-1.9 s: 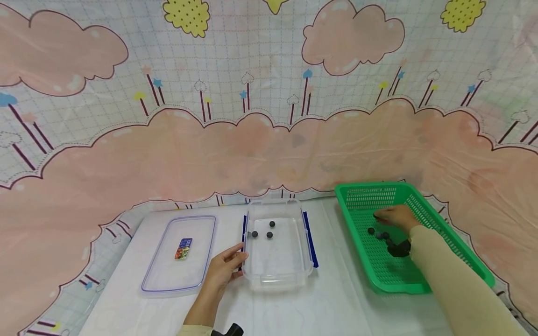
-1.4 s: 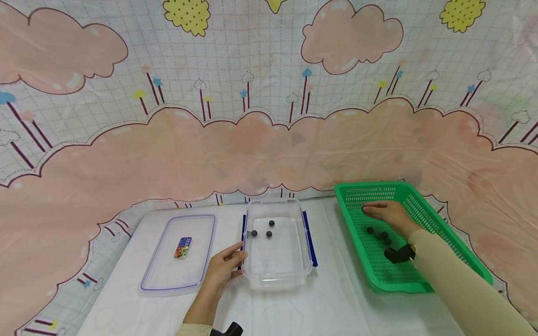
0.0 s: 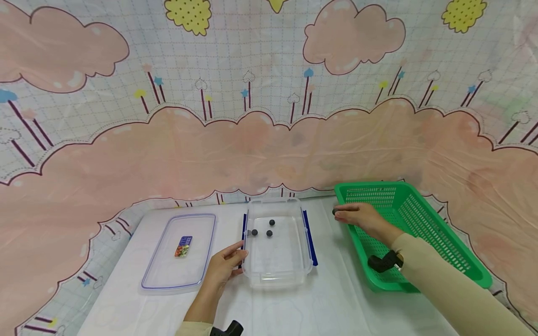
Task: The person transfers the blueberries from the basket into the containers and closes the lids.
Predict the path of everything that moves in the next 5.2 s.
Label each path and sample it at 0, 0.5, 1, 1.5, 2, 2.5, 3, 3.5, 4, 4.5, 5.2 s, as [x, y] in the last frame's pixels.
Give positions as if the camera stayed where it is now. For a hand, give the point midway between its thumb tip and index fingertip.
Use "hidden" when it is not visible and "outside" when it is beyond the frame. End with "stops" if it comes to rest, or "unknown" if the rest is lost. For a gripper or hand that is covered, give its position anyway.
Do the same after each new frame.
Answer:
blueberry: [335, 212] [322, 212] [307, 217] [290, 216] [277, 225] stops
blueberry: [385, 234] [385, 234] [385, 234] [385, 234] [385, 234] [385, 234] [385, 234] [385, 234] [385, 234] [385, 235] [384, 222]
right hand: [329, 211] [318, 210] [301, 215] [285, 214] [271, 224] [273, 229] [273, 218] [362, 202] [382, 228] [380, 233] [377, 222]

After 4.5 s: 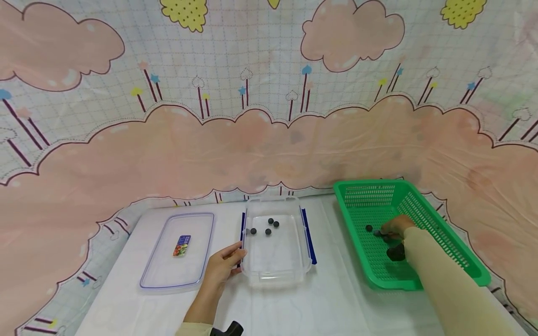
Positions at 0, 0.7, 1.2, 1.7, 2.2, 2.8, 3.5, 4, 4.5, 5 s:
blueberry: [383, 232] [383, 220] [368, 215] [354, 210] [336, 208] [309, 213] [289, 218] [278, 221] [274, 223] [275, 228]
right hand: [379, 231] [376, 220] [359, 211] [346, 203] [327, 202] [302, 207] [282, 212] [271, 216] [266, 222] [269, 230]

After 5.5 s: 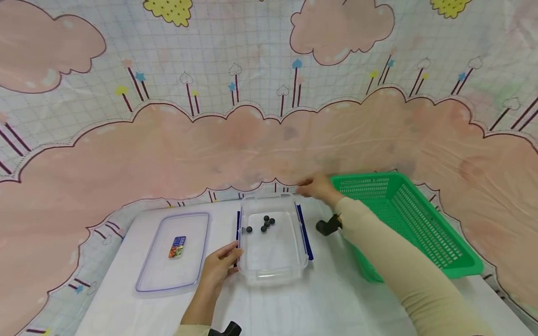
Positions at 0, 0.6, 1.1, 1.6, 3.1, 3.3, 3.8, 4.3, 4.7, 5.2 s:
blueberry: [381, 232] [381, 232] [380, 231] [379, 231] [375, 228] [369, 228] [358, 225] [353, 224] [346, 221] [329, 218]
right hand: [293, 190] [373, 219] [375, 230] [377, 231] [368, 226] [363, 226] [351, 222] [345, 222] [339, 220] [323, 217]

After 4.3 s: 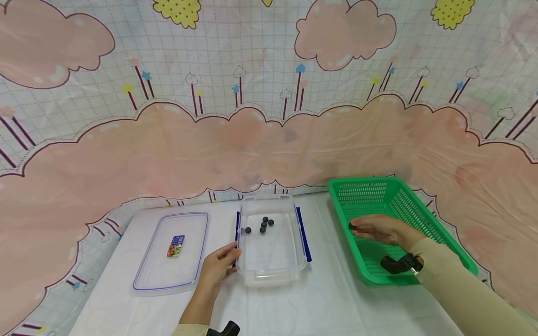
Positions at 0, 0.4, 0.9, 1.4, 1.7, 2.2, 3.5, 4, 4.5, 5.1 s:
blueberry: [351, 226] [345, 223] [329, 220] [310, 221] [299, 222] [291, 220] [270, 229] [265, 229] stops
right hand: [343, 224] [338, 222] [322, 219] [304, 219] [295, 220] [286, 218] [268, 226] [276, 204] [366, 203] [369, 228]

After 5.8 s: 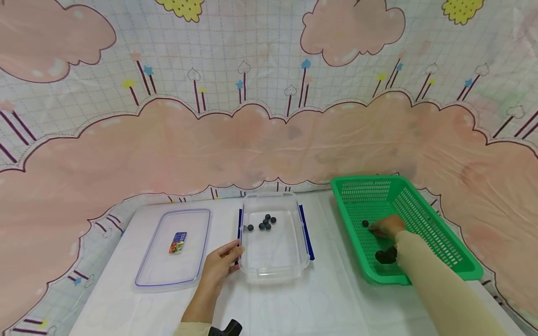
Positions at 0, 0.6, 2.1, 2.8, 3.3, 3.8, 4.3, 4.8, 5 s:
blueberry: [372, 228] [372, 223] [355, 217] [344, 215] [325, 216] [306, 218] [293, 220] [280, 218] [279, 217]
right hand: [369, 228] [364, 221] [348, 213] [340, 211] [319, 215] [302, 217] [288, 218] [275, 215] [273, 216]

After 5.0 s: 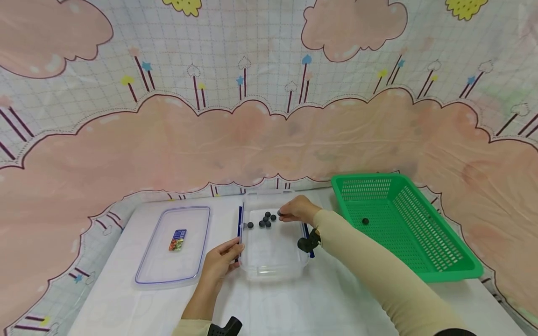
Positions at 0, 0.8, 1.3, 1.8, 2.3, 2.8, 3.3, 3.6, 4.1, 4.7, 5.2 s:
blueberry: [280, 213] [275, 221] [274, 224] stops
blueberry: [365, 221] [365, 221] [365, 221] [365, 221] [365, 221] [366, 223] [365, 221] [368, 220] [366, 217] [358, 214] [355, 214]

